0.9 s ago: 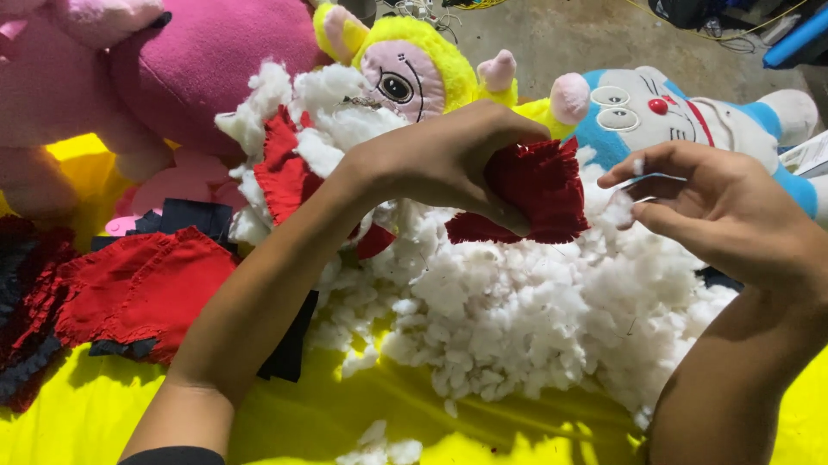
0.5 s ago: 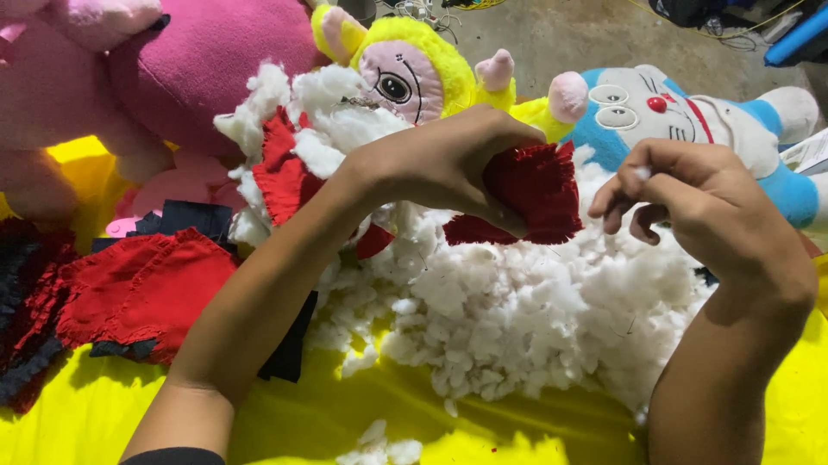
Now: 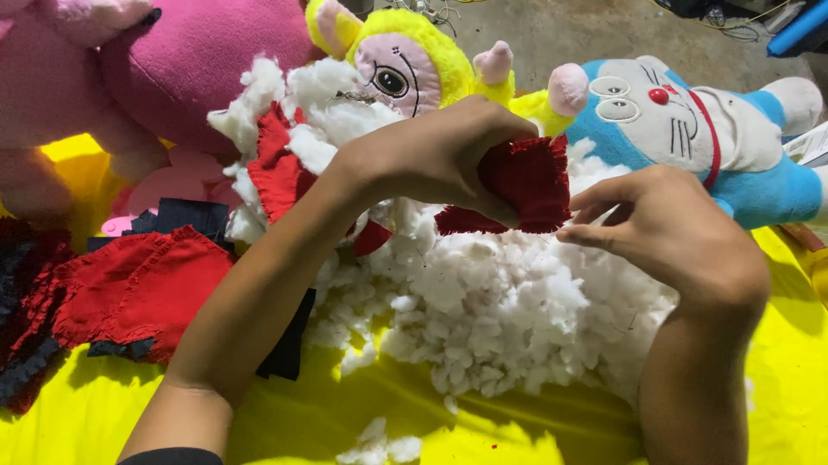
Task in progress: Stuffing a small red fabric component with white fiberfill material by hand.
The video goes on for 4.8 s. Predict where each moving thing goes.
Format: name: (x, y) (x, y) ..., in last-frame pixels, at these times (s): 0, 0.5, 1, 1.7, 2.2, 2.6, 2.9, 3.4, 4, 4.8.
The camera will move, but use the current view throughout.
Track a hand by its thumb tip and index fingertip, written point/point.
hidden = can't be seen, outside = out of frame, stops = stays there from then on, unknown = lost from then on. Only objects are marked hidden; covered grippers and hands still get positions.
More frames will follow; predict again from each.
small red fabric pouch: (525, 185) (531, 183) (537, 198) (546, 199) (545, 196) (542, 203) (538, 189) (528, 158) (503, 124) (503, 70)
left hand: (506, 222)/(518, 177) (510, 221)/(522, 178) (514, 240)/(542, 198) (527, 241)/(533, 199) (524, 236)/(539, 193) (519, 245)/(546, 200) (527, 216)/(537, 188) (503, 190)/(519, 143) (487, 161)/(495, 91) (492, 126)/(494, 13)
right hand: (569, 243)/(580, 219) (647, 193)/(640, 158) (573, 218)/(573, 168) (610, 221)/(631, 165) (602, 220)/(609, 193) (566, 221)/(567, 178) (585, 227)/(589, 183) (570, 247)/(570, 231) (501, 235)/(530, 184) (505, 251)/(493, 229)

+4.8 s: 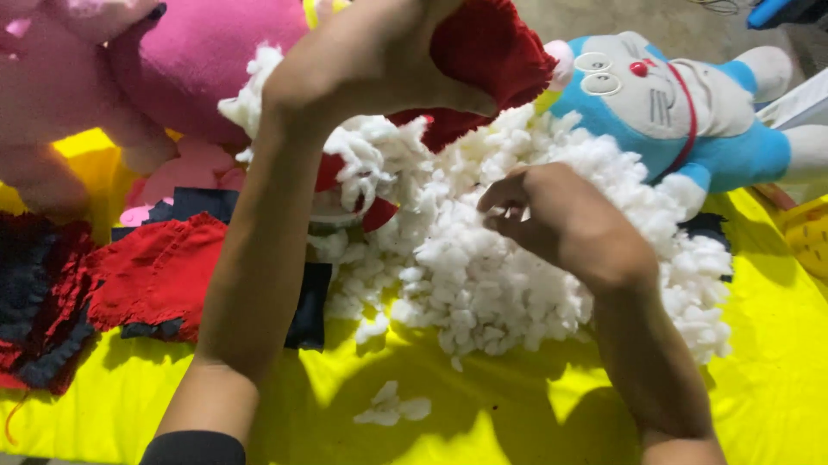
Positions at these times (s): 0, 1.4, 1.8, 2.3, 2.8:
small red fabric pouch: (489, 58) (506, 122) (525, 115) (532, 109) (523, 123)
left hand: (481, 110)/(478, 5) (502, 157)/(502, 117) (545, 143)/(523, 119) (555, 54)/(565, 55) (523, 151)/(522, 127)
right hand: (500, 228)/(487, 209) (533, 141)/(540, 118) (566, 118)/(584, 80) (553, 117)/(554, 94) (556, 151)/(547, 117)

